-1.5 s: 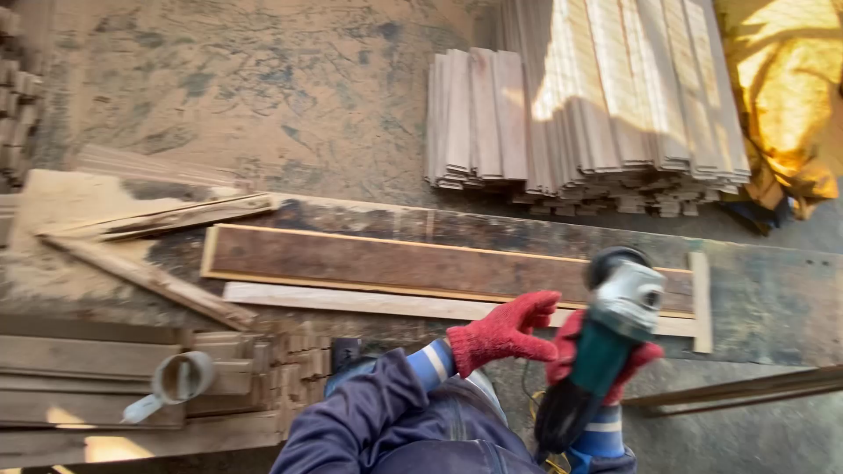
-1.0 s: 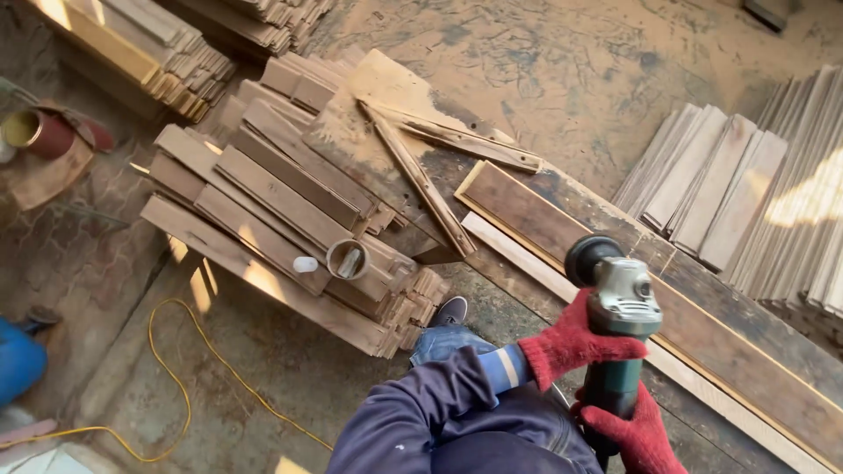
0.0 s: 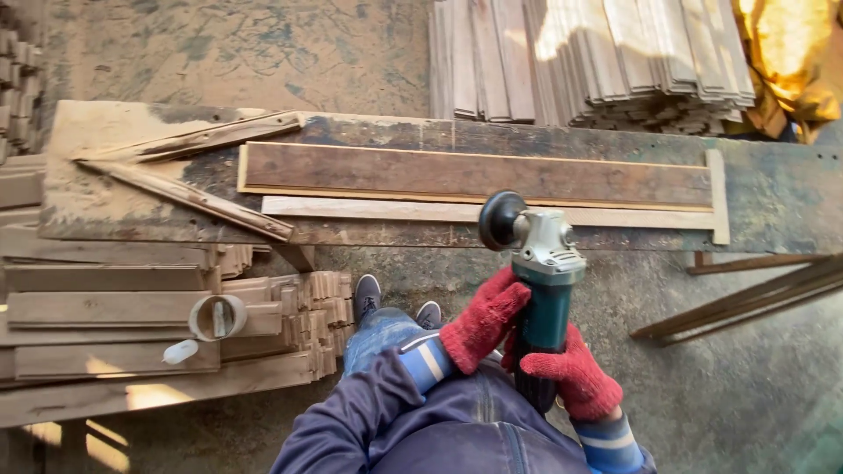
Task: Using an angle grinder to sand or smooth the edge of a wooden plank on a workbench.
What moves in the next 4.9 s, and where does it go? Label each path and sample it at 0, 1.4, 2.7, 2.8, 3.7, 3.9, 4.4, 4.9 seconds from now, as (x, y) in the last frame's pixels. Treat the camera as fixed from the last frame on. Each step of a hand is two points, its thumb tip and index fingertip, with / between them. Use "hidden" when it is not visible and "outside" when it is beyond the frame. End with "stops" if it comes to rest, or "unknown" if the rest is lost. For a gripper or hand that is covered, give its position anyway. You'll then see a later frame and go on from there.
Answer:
teal and silver angle grinder: (543, 300) (435, 223) (409, 201) (429, 201) (417, 195) (430, 196) (308, 191) (339, 185)
left hand: (526, 293)/(539, 273) (465, 223)/(447, 217) (445, 217)/(426, 209) (460, 221)/(443, 211) (445, 213)/(433, 203) (463, 217)/(448, 206) (341, 203)/(333, 202) (370, 198)/(363, 192)
right hand: (529, 365)/(517, 327) (425, 289)/(449, 279) (405, 265)/(423, 253) (420, 262)/(439, 252) (400, 257)/(420, 249) (407, 256)/(429, 250) (304, 254)/(325, 239) (330, 248)/(352, 239)

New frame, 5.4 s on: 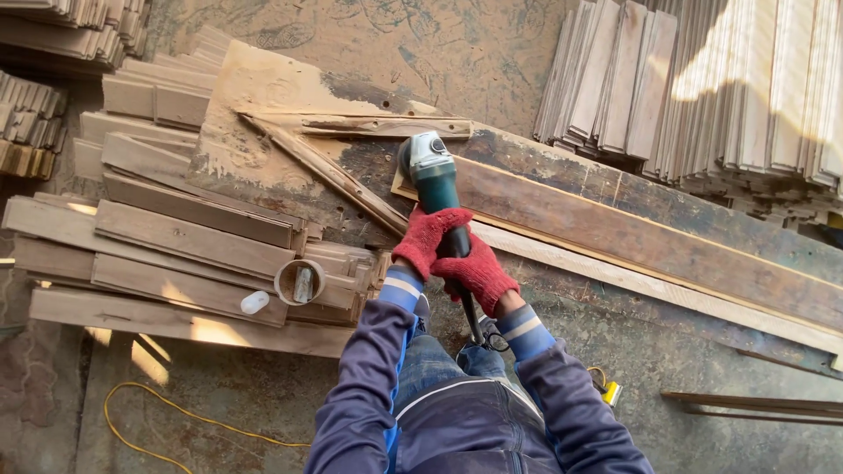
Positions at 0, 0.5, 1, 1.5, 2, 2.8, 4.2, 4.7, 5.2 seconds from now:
teal and silver angle grinder: (437, 191) (599, 254) (480, 202) (489, 198) (603, 245) (437, 188) (504, 231) (443, 213) (423, 214)
left hand: (468, 215)/(449, 203) (622, 290)/(593, 258) (505, 226)/(486, 208) (516, 225)/(498, 208) (628, 283)/(600, 256) (467, 207)/(450, 198) (535, 262)/(512, 238) (475, 232)/(458, 220) (459, 232)/(439, 220)
right hand: (430, 268)/(446, 253) (559, 311)/(570, 310) (461, 275)/(476, 265) (478, 276)/(489, 264) (570, 306)/(581, 308) (428, 267)/(444, 253) (471, 303)/(490, 297) (430, 292)/(445, 277) (416, 292)/(433, 277)

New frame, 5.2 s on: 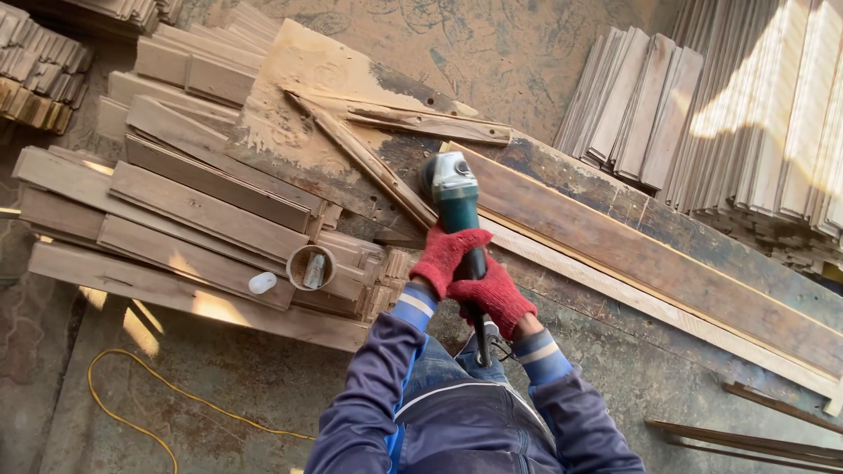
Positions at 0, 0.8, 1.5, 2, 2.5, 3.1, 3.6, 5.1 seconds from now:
teal and silver angle grinder: (458, 212) (512, 241) (558, 258) (574, 279) (564, 273) (603, 295) (564, 265) (511, 205)
left hand: (493, 234)/(472, 220) (536, 268)/(517, 250) (585, 293)/(560, 267) (592, 304)/(571, 286) (582, 304)/(561, 278) (625, 336)/(594, 299) (590, 295)/(567, 273) (534, 233)/(513, 214)
right hand: (444, 289)/(461, 275) (485, 316)/(499, 304) (513, 324)/(530, 317) (527, 343)/(540, 336) (524, 339)/(536, 329) (554, 351)/(563, 348) (526, 333)/(536, 323) (483, 278)/(494, 272)

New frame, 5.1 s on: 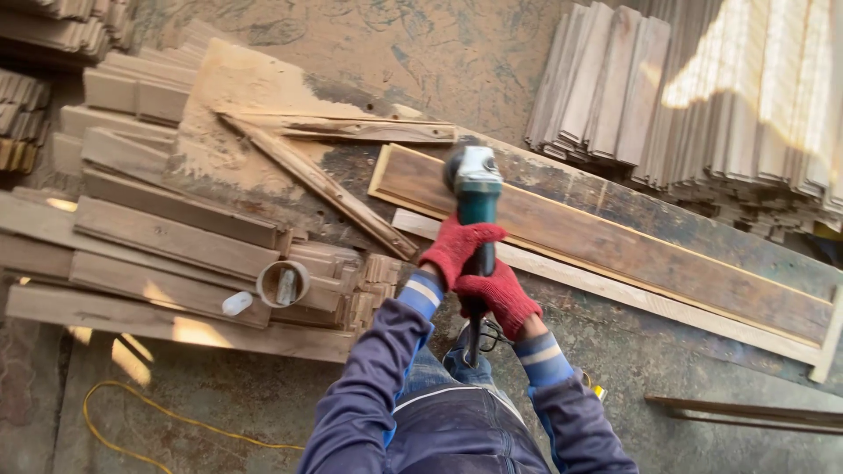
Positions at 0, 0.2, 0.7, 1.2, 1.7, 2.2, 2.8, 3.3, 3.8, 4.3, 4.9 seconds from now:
teal and silver angle grinder: (477, 207) (574, 246) (582, 265) (445, 205) (443, 203) (434, 183) (434, 200) (424, 206) (434, 201) (490, 216) (534, 251)
left hand: (503, 233)/(483, 214) (592, 283)/(572, 258) (604, 304)/(580, 276) (474, 229)/(457, 213) (471, 222)/(454, 211) (467, 198)/(448, 193) (471, 217)/(451, 206) (459, 224)/(442, 212) (469, 223)/(452, 210) (521, 245)/(502, 223) (559, 289)/(539, 260)
right hand: (450, 285)/(464, 276) (529, 313)/(538, 310) (534, 327)/(540, 328) (421, 284)/(435, 277) (426, 284)/(439, 275) (427, 263)/(438, 254) (425, 280)/(434, 275) (416, 289)/(428, 279) (418, 282)/(433, 277) (459, 296)/(472, 292) (489, 317)/(501, 318)

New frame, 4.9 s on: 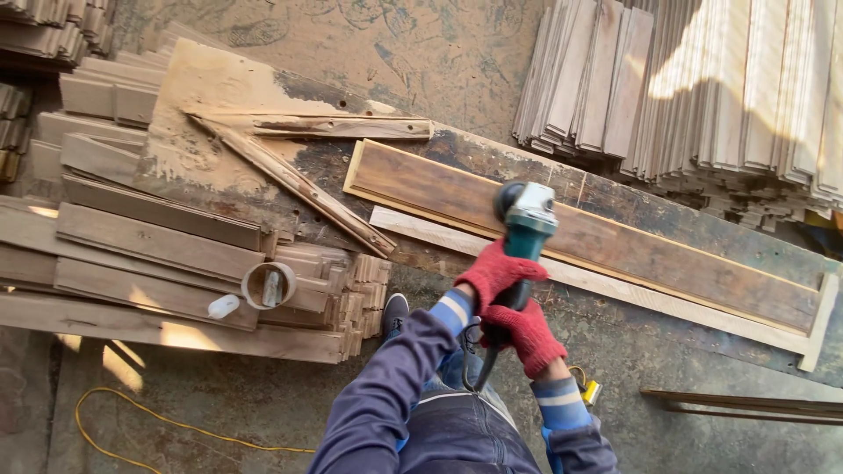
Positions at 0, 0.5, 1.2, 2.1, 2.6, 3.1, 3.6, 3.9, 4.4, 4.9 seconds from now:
teal and silver angle grinder: (523, 241) (448, 224) (516, 252) (552, 242) (427, 192) (529, 222) (448, 191) (489, 208) (489, 208) (567, 242)
left hand: (549, 278)/(529, 250) (476, 247)/(458, 231) (541, 288)/(519, 261) (581, 276)/(554, 254) (455, 211)/(439, 199) (552, 252)/(534, 232) (472, 209)/(453, 199) (520, 228)/(501, 212) (516, 232)/(499, 215) (597, 275)/(568, 251)
right hand: (480, 309)/(492, 310) (421, 306)/(441, 292) (472, 323)/(487, 320) (512, 308)/(521, 313) (414, 272)/(429, 264) (497, 287)/(503, 282) (435, 260)/(440, 257) (470, 273)/(473, 271) (470, 277)/(476, 271) (542, 301)/(542, 304)

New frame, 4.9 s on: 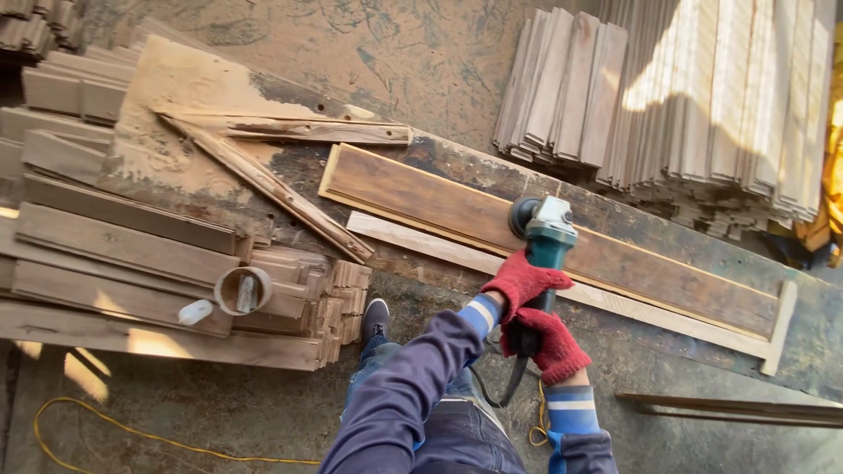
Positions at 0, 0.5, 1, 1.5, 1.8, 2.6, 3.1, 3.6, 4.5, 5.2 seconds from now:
teal and silver angle grinder: (544, 253) (400, 190) (435, 205) (381, 186) (395, 186) (399, 192) (586, 285) (485, 236) (526, 259) (466, 234)
left hand: (572, 286)/(546, 261) (434, 208)/(417, 196) (463, 226)/(450, 210) (410, 199)/(396, 190) (425, 201)/(412, 192) (427, 210)/(413, 199) (604, 323)/(581, 294) (508, 266)/(489, 243) (549, 296)/(528, 266) (495, 263)/(472, 241)
right hand: (519, 312)/(520, 314) (388, 263)/(395, 256) (405, 273)/(417, 269) (367, 258)/(375, 256) (384, 255)/(393, 255) (386, 264)/(396, 263) (543, 338)/(543, 335) (457, 303)/(463, 299) (484, 317)/(487, 314) (443, 304)/(448, 299)

